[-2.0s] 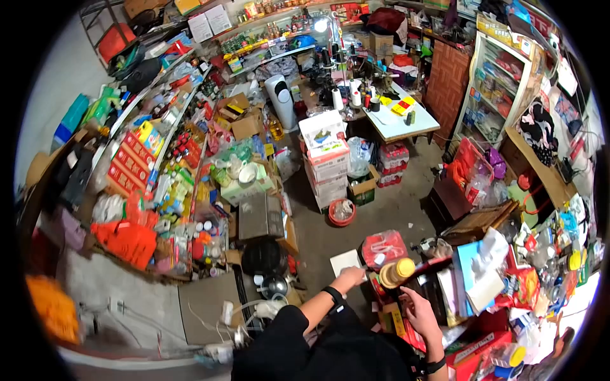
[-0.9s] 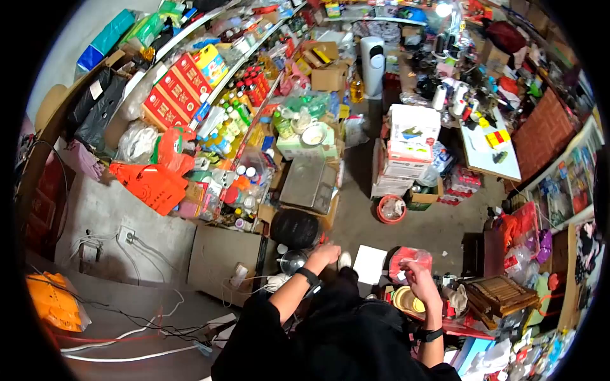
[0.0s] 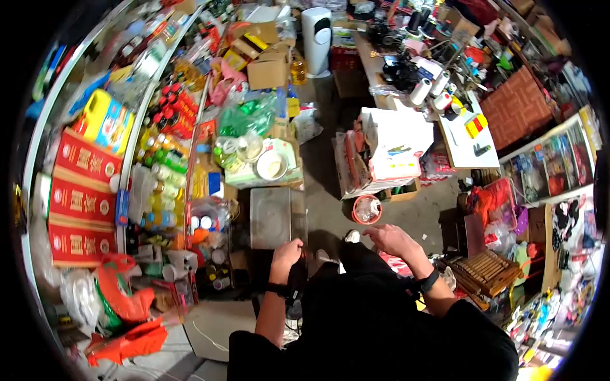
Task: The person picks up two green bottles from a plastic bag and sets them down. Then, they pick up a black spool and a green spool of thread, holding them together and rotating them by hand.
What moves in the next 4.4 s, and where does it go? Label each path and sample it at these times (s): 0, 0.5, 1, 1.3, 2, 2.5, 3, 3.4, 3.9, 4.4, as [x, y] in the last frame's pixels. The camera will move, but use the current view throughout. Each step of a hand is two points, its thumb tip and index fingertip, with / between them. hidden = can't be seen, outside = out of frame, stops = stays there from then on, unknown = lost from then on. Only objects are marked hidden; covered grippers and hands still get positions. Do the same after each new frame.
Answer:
left hand: [300, 248]/[300, 244] [321, 180]/[321, 179] [378, 106]/[379, 108] [399, 101]/[405, 103] [423, 175]/[425, 179] [435, 231]/[434, 232] [443, 196]/[442, 197] [438, 168]/[437, 170] [430, 153]/[433, 153] [487, 170]/[487, 170]
right hand: [375, 238]/[368, 233] [406, 171]/[400, 164] [419, 140]/[416, 135] [425, 151]/[427, 150] [434, 224]/[438, 223] [433, 291]/[436, 288] [453, 273]/[456, 269] [473, 243]/[474, 242] [487, 203]/[485, 202] [506, 198]/[503, 196]

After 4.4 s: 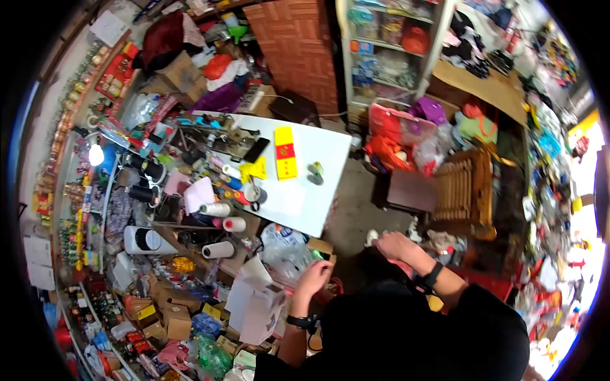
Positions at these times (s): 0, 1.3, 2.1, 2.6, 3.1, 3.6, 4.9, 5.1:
left hand: [326, 271]/[328, 265] [301, 144]/[301, 140] [303, 109]/[295, 103] [309, 142]/[287, 138] [315, 151]/[297, 147] [289, 141]/[273, 128] [289, 105]/[293, 108] [289, 110]/[295, 104]
right hand: [382, 248]/[377, 246] [339, 103]/[333, 106] [317, 69]/[314, 73] [317, 72]/[314, 76] [311, 83]/[307, 88] [326, 84]/[316, 87] [360, 79]/[351, 79] [354, 81]/[344, 80]

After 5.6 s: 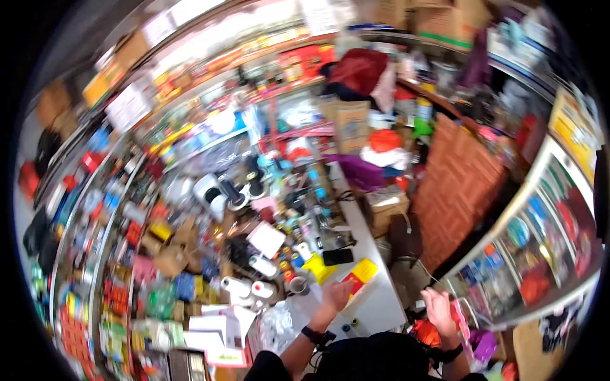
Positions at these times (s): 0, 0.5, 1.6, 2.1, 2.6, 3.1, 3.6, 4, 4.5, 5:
left hand: [351, 285]/[349, 288] [358, 308]/[367, 287] [294, 341]/[292, 322] [326, 344]/[341, 329] outside/[343, 365] outside outside outside outside outside
right hand: [422, 294]/[423, 298] [329, 292]/[313, 294] [298, 358]/[277, 348] [325, 342]/[311, 339] [298, 375]/outside outside outside outside outside [172, 376]/[173, 375]

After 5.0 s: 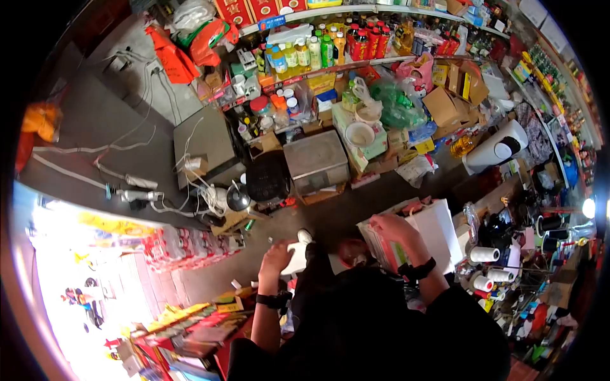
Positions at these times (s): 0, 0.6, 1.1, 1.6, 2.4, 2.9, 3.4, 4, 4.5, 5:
green soda bottle with yellow cap: hidden hidden hidden hidden hidden hidden hidden [404, 96] [415, 77] [423, 58]
left hand: [291, 251]/[293, 243] [275, 179]/[281, 176] [282, 156]/[285, 151] [311, 126]/[312, 121] [346, 105]/[349, 101] [398, 101]/[397, 101] [414, 99]/[410, 97] [414, 104]/[410, 102] [412, 88]/[410, 89] [408, 52]/[420, 59]
right hand: [375, 229]/[373, 224] [340, 177]/[341, 174] [348, 134]/[347, 131] [361, 102]/[361, 101] [417, 102]/[419, 104] [416, 96]/[414, 95] [400, 98]/[397, 91] [401, 92]/[392, 83] [423, 80]/[422, 70] [435, 67]/[431, 56]

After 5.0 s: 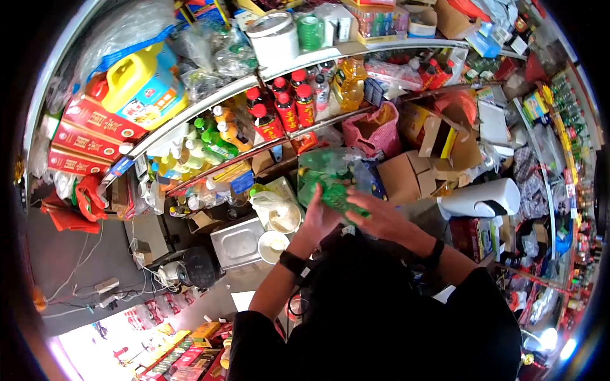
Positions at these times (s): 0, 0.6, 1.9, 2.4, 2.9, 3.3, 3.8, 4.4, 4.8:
green soda bottle with yellow cap: [340, 199] [295, 242] [284, 275] [277, 270] [288, 238] [313, 217] [315, 225] [299, 240] [297, 245]
green soda bottle with yellow cap: hidden hidden [343, 193] [342, 191] [365, 192] [366, 207] [339, 226] [323, 232] [321, 236]
left hand: [314, 183]/[343, 182] [300, 243]/[295, 233] [297, 275]/[287, 266] [295, 272]/[283, 261] [296, 241]/[296, 228] [300, 220]/[326, 203] [297, 219]/[321, 212] [272, 235]/[307, 218] [275, 239]/[313, 222]
right hand: [357, 224]/[350, 211] [350, 196]/[348, 185] [352, 207]/[351, 184] [349, 192]/[349, 181] [363, 176]/[377, 167] [372, 174]/[393, 174] [312, 180]/[322, 182] [292, 197]/[301, 196] [290, 200]/[299, 200]

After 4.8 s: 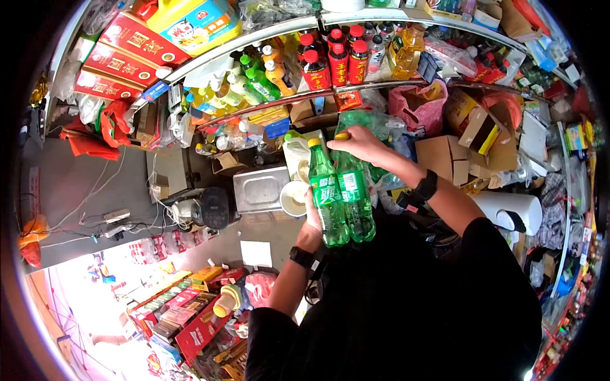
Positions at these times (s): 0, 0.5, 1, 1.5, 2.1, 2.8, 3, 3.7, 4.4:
green soda bottle with yellow cap: [327, 194] [316, 198] [296, 217] [297, 244] [297, 245] [291, 196] [293, 187] [318, 175] [311, 183]
green soda bottle with yellow cap: [354, 190] [341, 191] [318, 204] [316, 227] [314, 225] [315, 184] [319, 178] [336, 160] hidden
green soda bottle with yellow cap: hidden hidden hidden hidden [372, 152] [374, 153] [393, 131] [349, 172] [336, 187]
left hand: [306, 183]/[347, 174] [293, 193]/[329, 182] [273, 214]/[318, 195] [270, 241]/[310, 214] [277, 243]/[301, 222] [270, 190]/[300, 183] [271, 179]/[308, 169] [294, 165]/[326, 156] [294, 179]/[329, 173]
right hand: [330, 145]/[338, 149] [353, 141]/[353, 148] [383, 162]/[382, 162] [372, 181]/[371, 170] [379, 166]/[377, 157] [390, 137]/[397, 125] [406, 121]/[416, 106] [328, 93]/[331, 90] [302, 131]/[314, 120]

